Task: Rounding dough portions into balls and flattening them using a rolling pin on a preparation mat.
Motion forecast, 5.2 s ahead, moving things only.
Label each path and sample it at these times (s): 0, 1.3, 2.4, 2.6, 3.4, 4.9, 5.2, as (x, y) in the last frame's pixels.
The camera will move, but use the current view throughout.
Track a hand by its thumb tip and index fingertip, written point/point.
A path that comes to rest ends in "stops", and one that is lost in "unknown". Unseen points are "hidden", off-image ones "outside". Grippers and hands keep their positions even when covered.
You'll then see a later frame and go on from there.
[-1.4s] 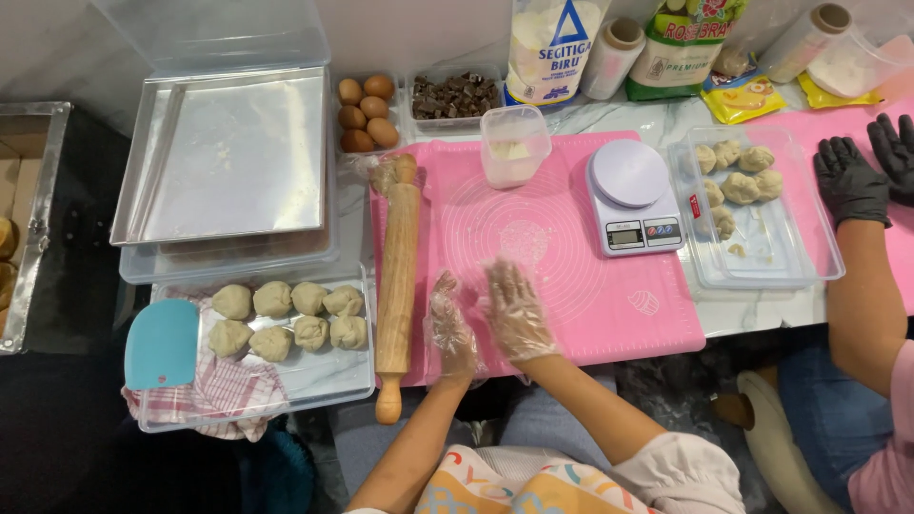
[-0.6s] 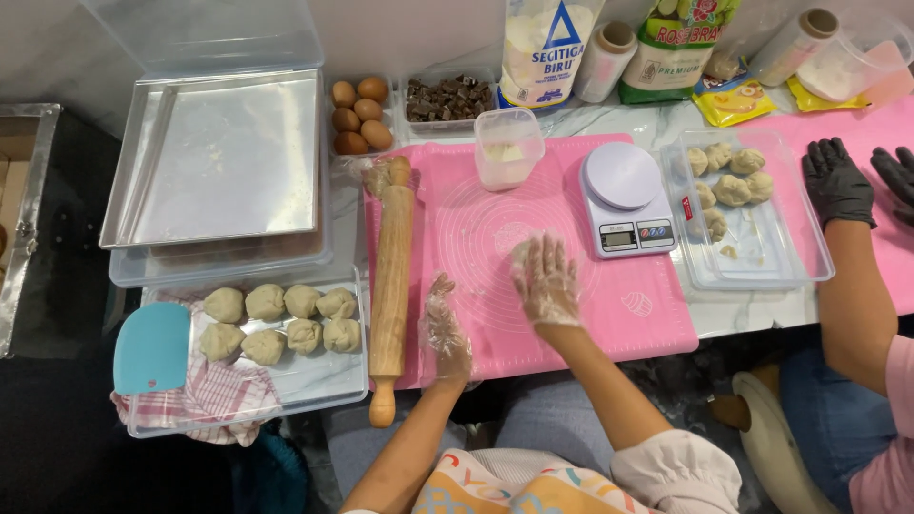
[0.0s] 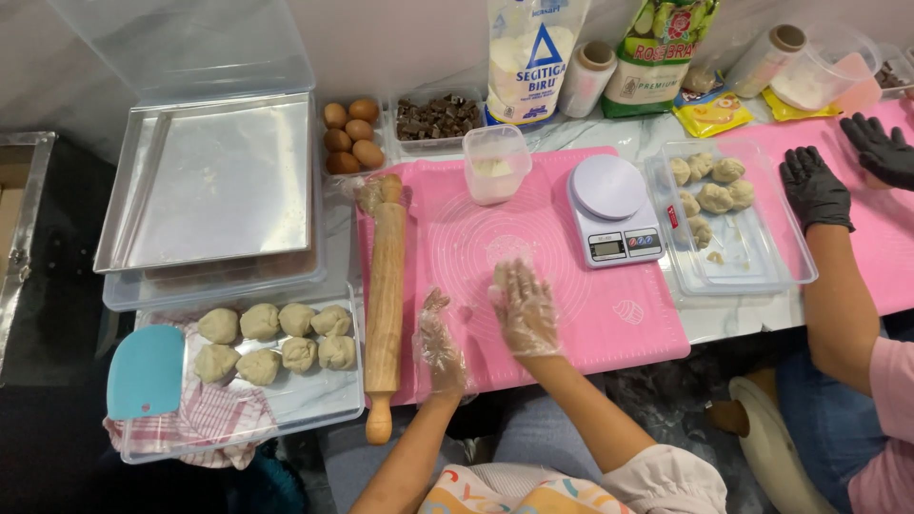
pale dough portion: (498, 293) (478, 279) hidden hidden (497, 268) (485, 300) (517, 280)
left hand: (444, 300)/(449, 281) (436, 308)/(450, 294) (428, 311)/(448, 294) (426, 309)/(449, 295) (453, 310)/(453, 296) (470, 274)/(490, 270) (452, 285)/(495, 276)
right hand: (492, 299)/(505, 265) (486, 325)/(472, 297) (460, 284)/(469, 250) (460, 328)/(455, 296) (504, 255)/(503, 249) (521, 272)/(503, 257) (502, 261)/(498, 267)

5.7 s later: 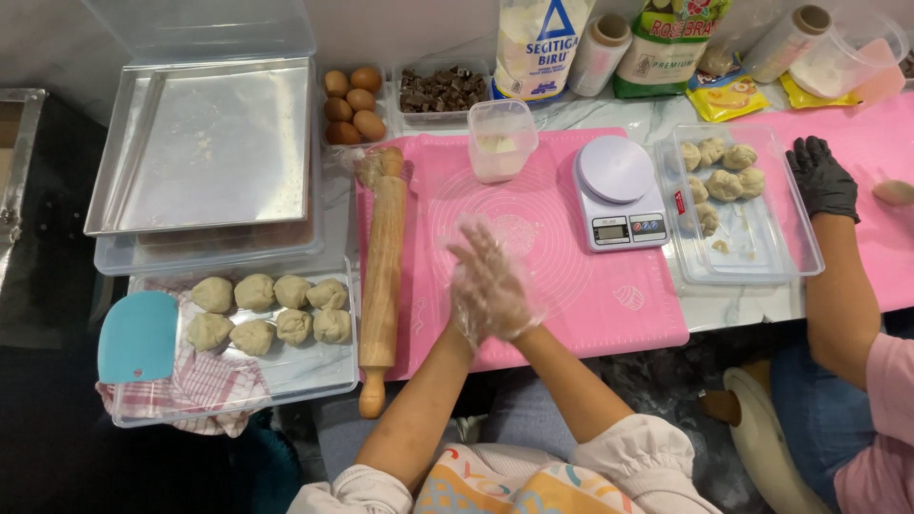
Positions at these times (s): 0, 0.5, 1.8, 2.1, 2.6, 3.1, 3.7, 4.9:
left hand: (462, 258)/(490, 248) (492, 255)/(475, 226) (458, 263)/(456, 244) (416, 270)/(435, 240) (449, 269)/(442, 245) (422, 280)/(420, 262) (419, 266)/(433, 245) (414, 270)/(429, 246)
right hand: (463, 274)/(454, 243) (490, 235)/(502, 203) (514, 217)/(497, 213) (461, 300)/(453, 276) (459, 272)/(458, 250) (463, 250)/(466, 228) (478, 273)/(480, 249) (468, 247)/(476, 260)

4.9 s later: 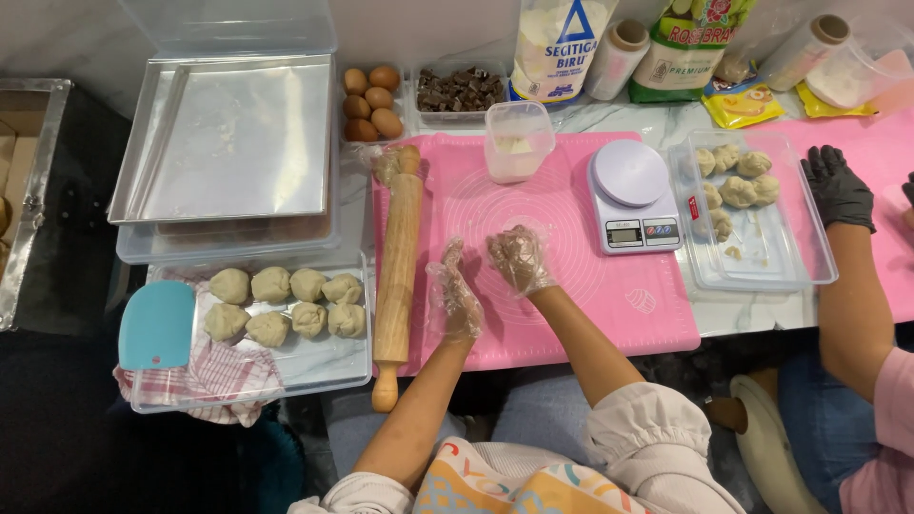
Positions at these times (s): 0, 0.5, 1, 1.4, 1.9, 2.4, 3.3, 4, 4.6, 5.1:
pale dough portion: (498, 250) hidden hidden hidden hidden (489, 254) hidden hidden hidden (496, 279)
left hand: (429, 266)/(444, 243) (471, 242)/(485, 238) (461, 261)/(485, 244) (453, 274)/(455, 241) (423, 274)/(439, 237) (462, 275)/(469, 246) (448, 276)/(464, 243) (435, 274)/(452, 241) (446, 263)/(470, 240) (469, 257)/(492, 264)
right hand: (482, 246)/(489, 258) (515, 246)/(505, 230) (500, 251)/(496, 236) (489, 224)/(492, 208) (488, 230)/(501, 205) (528, 234)/(510, 222) (496, 279)/(503, 255) (490, 235)/(509, 211) (503, 256)/(499, 231) (498, 277)/(495, 255)

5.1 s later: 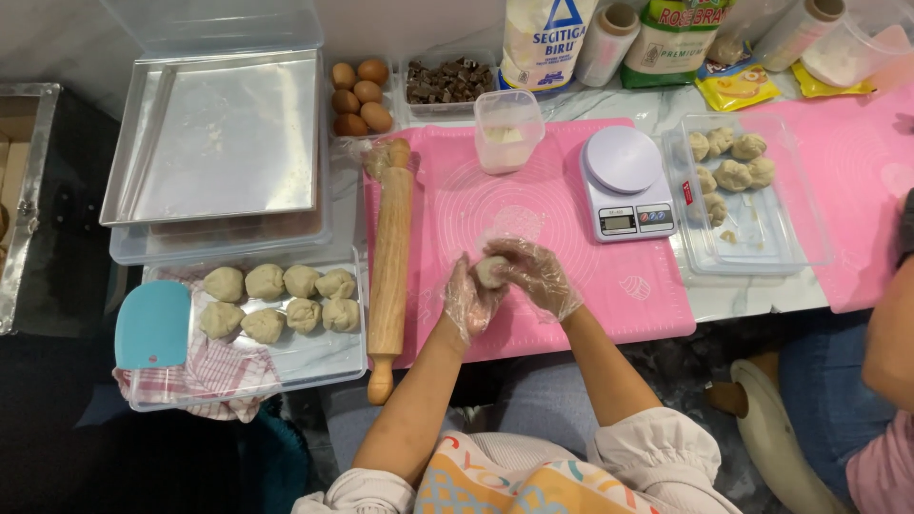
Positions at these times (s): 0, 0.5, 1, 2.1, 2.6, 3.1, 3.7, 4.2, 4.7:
pale dough portion: (491, 271) (491, 269) (491, 273) hidden hidden (494, 263) (487, 252) (486, 250) hidden
left hand: (464, 250)/(488, 257) (476, 252)/(496, 254) (488, 260)/(492, 262) (432, 265)/(442, 237) (436, 270)/(433, 235) (436, 270)/(433, 237) (450, 261)/(450, 230) (452, 263)/(455, 233) (425, 272)/(446, 235)
right hand: (492, 269)/(489, 247) (485, 280)/(490, 256) (496, 278)/(499, 267) (495, 260)/(491, 231) (494, 259)/(493, 229) (485, 268)/(490, 237) (492, 234)/(481, 215) (486, 255)/(485, 231) (492, 239)/(495, 220)

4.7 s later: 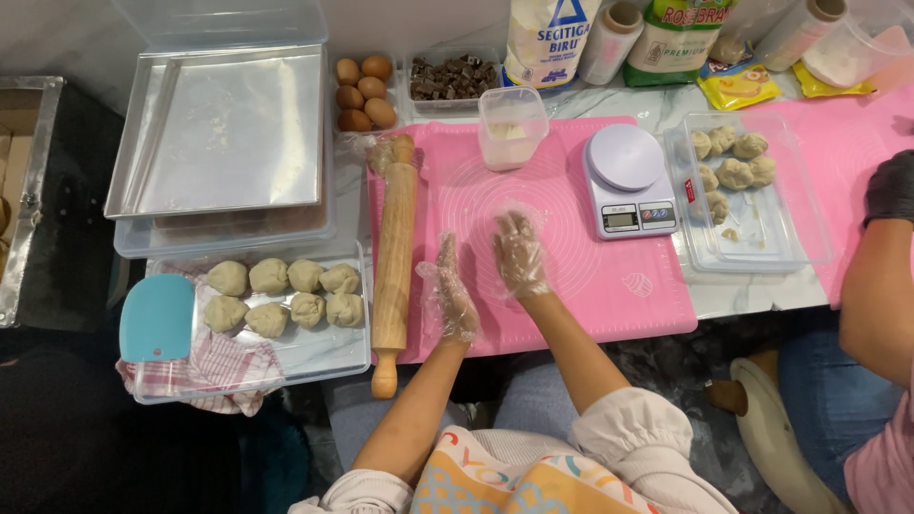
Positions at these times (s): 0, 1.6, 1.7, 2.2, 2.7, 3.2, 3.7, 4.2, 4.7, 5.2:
wooden rolling pin: (393, 260) (393, 260) (393, 260) (398, 250) (435, 229) (564, 281) (552, 240) (531, 243) (525, 248) (527, 238)
left hand: (427, 269)/(448, 233) (495, 247)/(471, 222) (484, 238)/(441, 207) (395, 220)/(379, 230) (457, 251)/(416, 217) (575, 303)/(581, 259) (436, 284)/(418, 278) (428, 287)/(394, 267) (487, 212)/(464, 188) (489, 198)/(473, 182)
right hand: (494, 237)/(497, 218) (503, 244)/(504, 236) (508, 242)/(505, 236) (513, 241)/(508, 222) (542, 224)/(552, 209) (595, 277)/(598, 229) (578, 262)/(601, 236) (549, 275)/(553, 229) (543, 279)/(544, 233) (552, 249)/(548, 217)

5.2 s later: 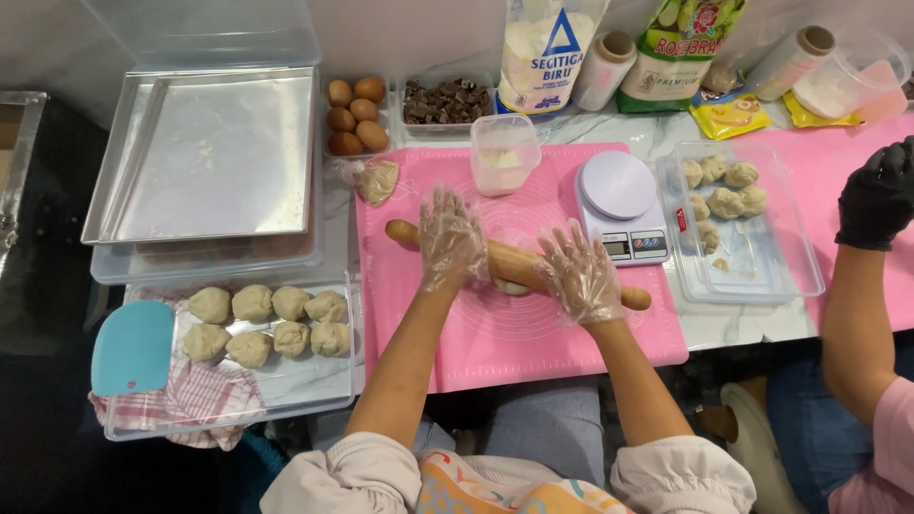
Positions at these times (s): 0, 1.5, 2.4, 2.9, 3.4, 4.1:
wooden rolling pin: (516, 264) (522, 280) (518, 288) (527, 282) (543, 247) (527, 275)
left hand: (479, 219)/(463, 202) (438, 229)/(430, 205) (433, 248)/(423, 222) (448, 229)/(430, 207) (470, 170)/(444, 150) (437, 205)/(413, 189)
right hand: (541, 273)/(538, 241) (589, 312)/(606, 286) (589, 324)/(614, 296) (583, 321)/(607, 300) (604, 262)/(615, 255) (584, 316)/(594, 292)

